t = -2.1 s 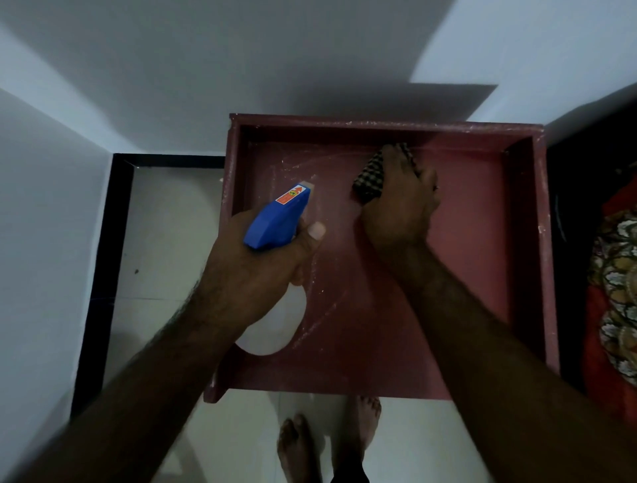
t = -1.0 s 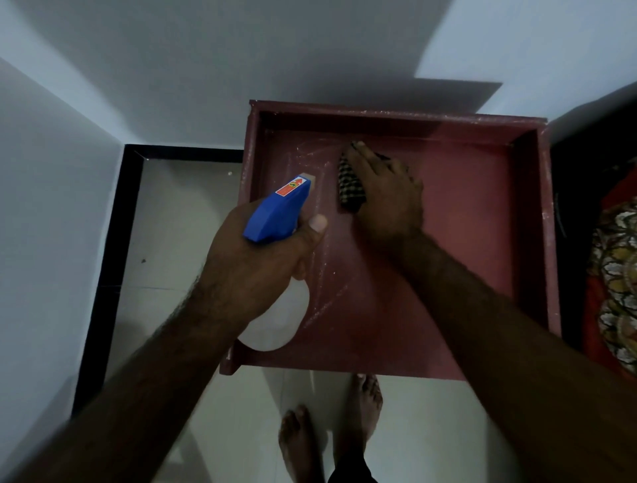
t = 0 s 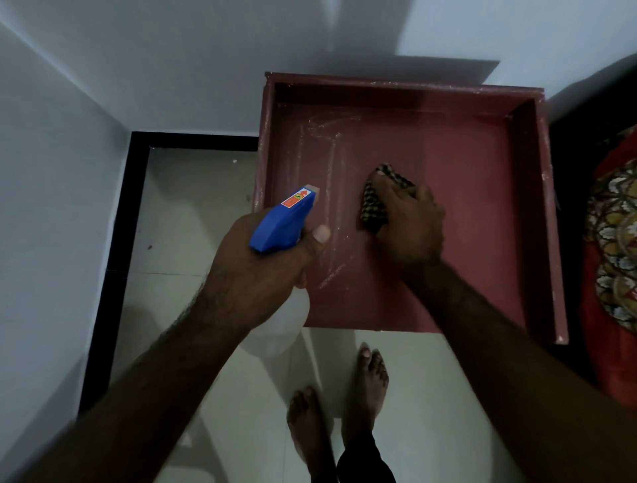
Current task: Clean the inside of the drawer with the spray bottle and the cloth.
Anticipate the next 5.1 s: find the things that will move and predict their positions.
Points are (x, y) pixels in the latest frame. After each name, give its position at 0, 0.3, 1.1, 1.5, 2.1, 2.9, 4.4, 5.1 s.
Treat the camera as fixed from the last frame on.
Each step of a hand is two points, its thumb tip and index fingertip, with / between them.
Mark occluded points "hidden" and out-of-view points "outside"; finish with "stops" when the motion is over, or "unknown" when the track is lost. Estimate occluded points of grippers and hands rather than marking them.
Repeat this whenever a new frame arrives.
spray bottle with blue trigger head: (279, 234) (273, 253) (272, 298) (276, 314) (271, 337) (249, 386) (245, 379) (239, 361)
dark checkered cloth: (378, 198) (381, 216) (364, 260) (368, 285) (364, 293) (352, 305) (338, 318) (356, 289)
left hand: (322, 223)/(307, 246) (316, 245)/(301, 270) (315, 290)/(301, 294) (318, 308)/(301, 311) (308, 331)/(295, 337) (284, 378)/(272, 372) (282, 365)/(267, 357) (278, 348)/(266, 344)
right hand: (386, 226)/(378, 175) (388, 251)/(380, 197) (377, 294)/(359, 242) (391, 315)/(371, 263) (381, 330)/(360, 278) (365, 346)/(344, 291) (362, 347)/(331, 300) (369, 328)/(352, 270)

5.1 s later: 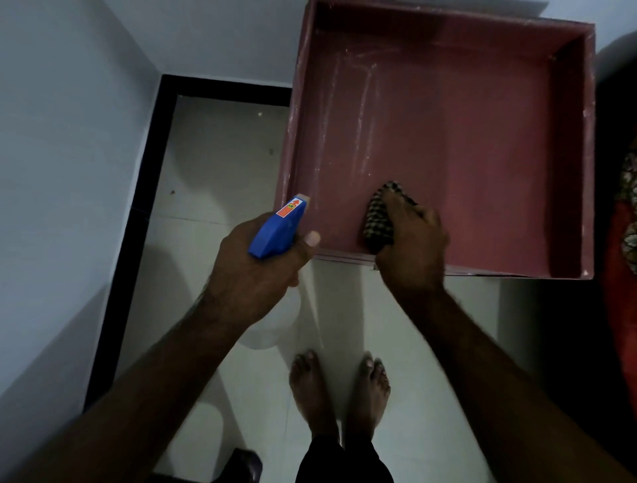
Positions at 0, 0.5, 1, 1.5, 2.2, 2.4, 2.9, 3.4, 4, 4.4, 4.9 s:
spray bottle with blue trigger head: (275, 240) (274, 219) (277, 209) (291, 191) (304, 162) (305, 162) (287, 155) (276, 163) (278, 142) (281, 130) (289, 114)
dark checkered cloth: (382, 214) (354, 212) (340, 220) (350, 201) (370, 177) (358, 182) (388, 158) (374, 167) (375, 172) (357, 167) (365, 151)
left hand: (314, 228)/(299, 231) (315, 209)/(301, 218) (319, 196)/(304, 209) (330, 181)/(312, 195) (346, 148)/(326, 172) (345, 146)/(327, 168) (328, 139)/(310, 164) (315, 158)/(293, 164) (313, 140)/(295, 145) (316, 128)/(294, 139) (323, 114)/(301, 125)
right hand: (391, 254)/(380, 195) (373, 249)/(355, 194) (362, 250)/(338, 200) (362, 235)/(347, 181) (360, 209)/(365, 159) (364, 208)/(363, 157) (394, 191)/(395, 136) (386, 200)/(377, 144) (389, 208)/(375, 151) (366, 196)/(360, 144) (367, 182)/(369, 128)

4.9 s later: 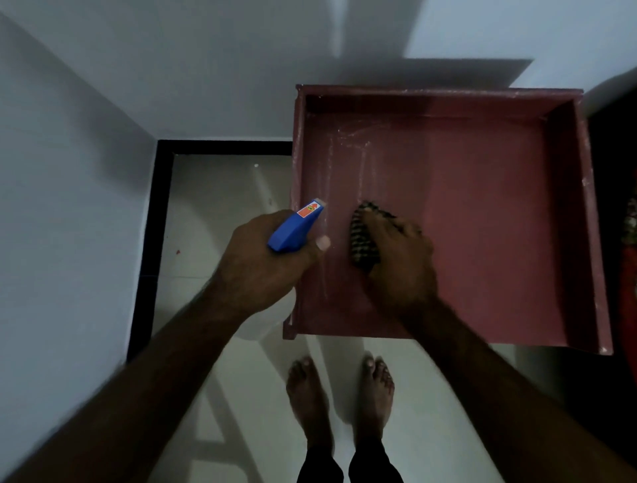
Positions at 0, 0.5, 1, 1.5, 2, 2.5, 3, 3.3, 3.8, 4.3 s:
spray bottle with blue trigger head: (292, 236) (293, 223) (286, 211) (291, 208) (294, 200) (295, 194) (292, 187) (292, 180) (293, 170) (293, 166)
dark checkered cloth: (366, 233) (380, 217) (372, 208) (359, 202) (357, 199) (382, 181) (369, 172) (377, 163) (361, 163) (366, 148)
left hand: (325, 236)/(304, 241) (326, 223)/(309, 225) (322, 207)/(306, 205) (326, 203)/(307, 205) (330, 194)/(311, 195) (329, 188)/(311, 194) (326, 181)/(309, 189) (327, 173)/(312, 171) (328, 165)/(311, 173) (328, 160)/(308, 170)
right hand: (372, 263)/(369, 211) (383, 250)/(386, 198) (377, 240)/(380, 187) (360, 235)/(361, 183) (362, 226)/(358, 177) (385, 216)/(389, 162) (372, 208)/(376, 149) (377, 198)/(382, 142) (369, 196)/(365, 142) (376, 186)/(375, 128)

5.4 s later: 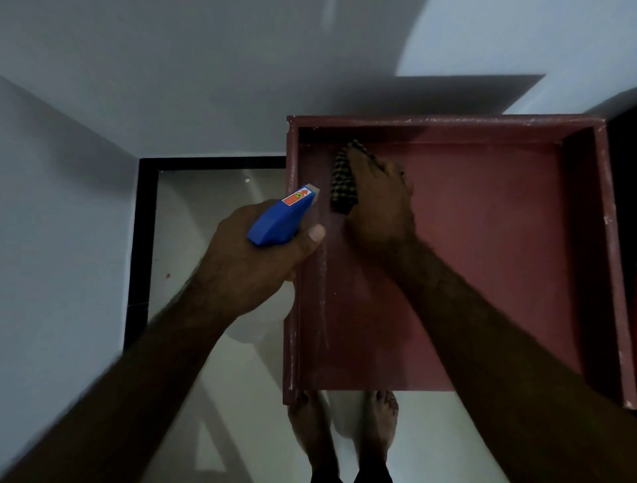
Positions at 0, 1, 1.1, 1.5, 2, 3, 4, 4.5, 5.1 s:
spray bottle with blue trigger head: (277, 228) (269, 266) (268, 272) (268, 314) (269, 340) (268, 450) (270, 472) (261, 461) (247, 453)
dark checkered cloth: (347, 177) (343, 236) (349, 235) (349, 262) (356, 301) (346, 357) (374, 383) (376, 384) (346, 378)
left hand: (317, 225)/(298, 229) (313, 261)/(295, 263) (312, 268)/(294, 271) (309, 314)/(290, 308) (310, 342)/(292, 331) (311, 444)/(294, 434) (302, 471)/(282, 471) (296, 452)/(278, 454) (286, 446)/(268, 442)
right hand: (359, 207)/(355, 150) (355, 268)/(342, 211) (360, 270)/(351, 211) (356, 294)/(347, 240) (368, 338)/(357, 278) (375, 391)/(346, 335) (401, 422)/(379, 362) (400, 423)/(376, 362) (371, 414)/(339, 361)

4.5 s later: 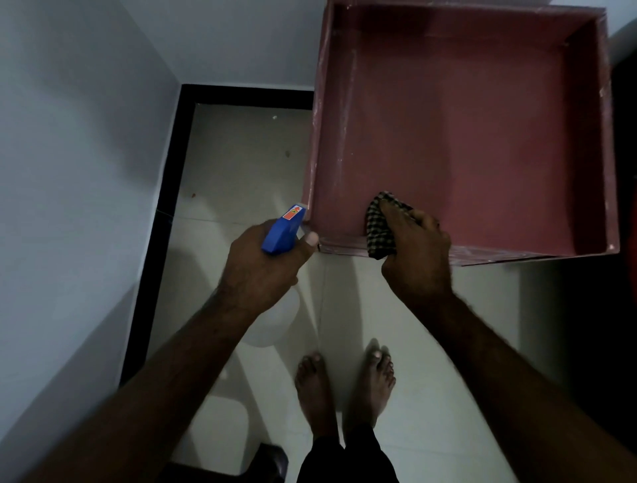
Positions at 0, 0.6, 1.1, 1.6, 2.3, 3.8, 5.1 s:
spray bottle with blue trigger head: (281, 239) (271, 219) (269, 205) (269, 196) (276, 167) (274, 139) (276, 121)
dark checkered cloth: (382, 225) (356, 221) (340, 209) (332, 210) (335, 205) (341, 159) (359, 149)
left hand: (312, 230)/(294, 243) (305, 211)/(289, 222) (302, 197)/(288, 211) (304, 186)/(291, 200) (311, 156)/(295, 170) (309, 123)/(294, 135) (310, 104)/(293, 126)
right hand: (401, 263)/(385, 203) (375, 256)/(351, 203) (360, 240)/(339, 188) (355, 243)/(330, 190) (362, 233)/(332, 179) (355, 180)/(340, 136) (372, 175)/(363, 121)

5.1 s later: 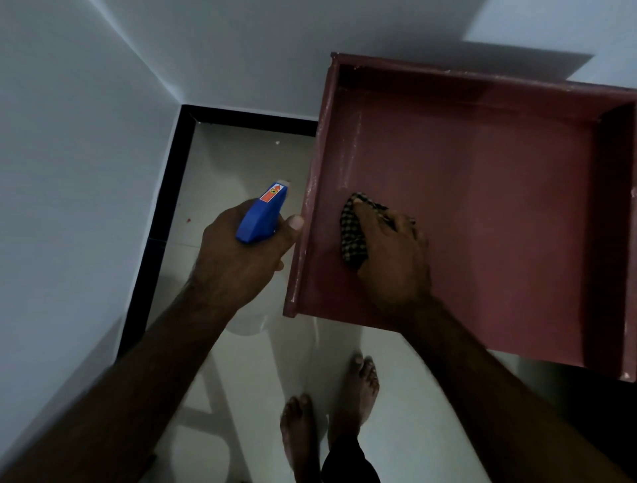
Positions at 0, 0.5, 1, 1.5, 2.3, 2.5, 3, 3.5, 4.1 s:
spray bottle with blue trigger head: (259, 224) (257, 215) (259, 198) (258, 167) (271, 153) (271, 145) (272, 129) (276, 122) (276, 113)
dark checkered cloth: (356, 228) (360, 204) (350, 193) (348, 183) (361, 167) (339, 169) (342, 156) (348, 144) (367, 123)
left hand: (296, 213)/(280, 221) (294, 204)/(278, 215) (296, 189)/(280, 199) (295, 159)/(279, 170) (306, 146)/(288, 157) (306, 137)/(289, 150) (308, 122)/(291, 136) (311, 114)/(295, 129) (311, 104)/(295, 123)
right hand: (368, 257)/(363, 198) (367, 226)/(367, 174) (356, 217)/(361, 162) (350, 212)/(358, 155) (360, 188)/(374, 137) (342, 193)/(350, 137) (347, 181)/(353, 124) (355, 161)/(365, 110) (366, 147)/(387, 91)

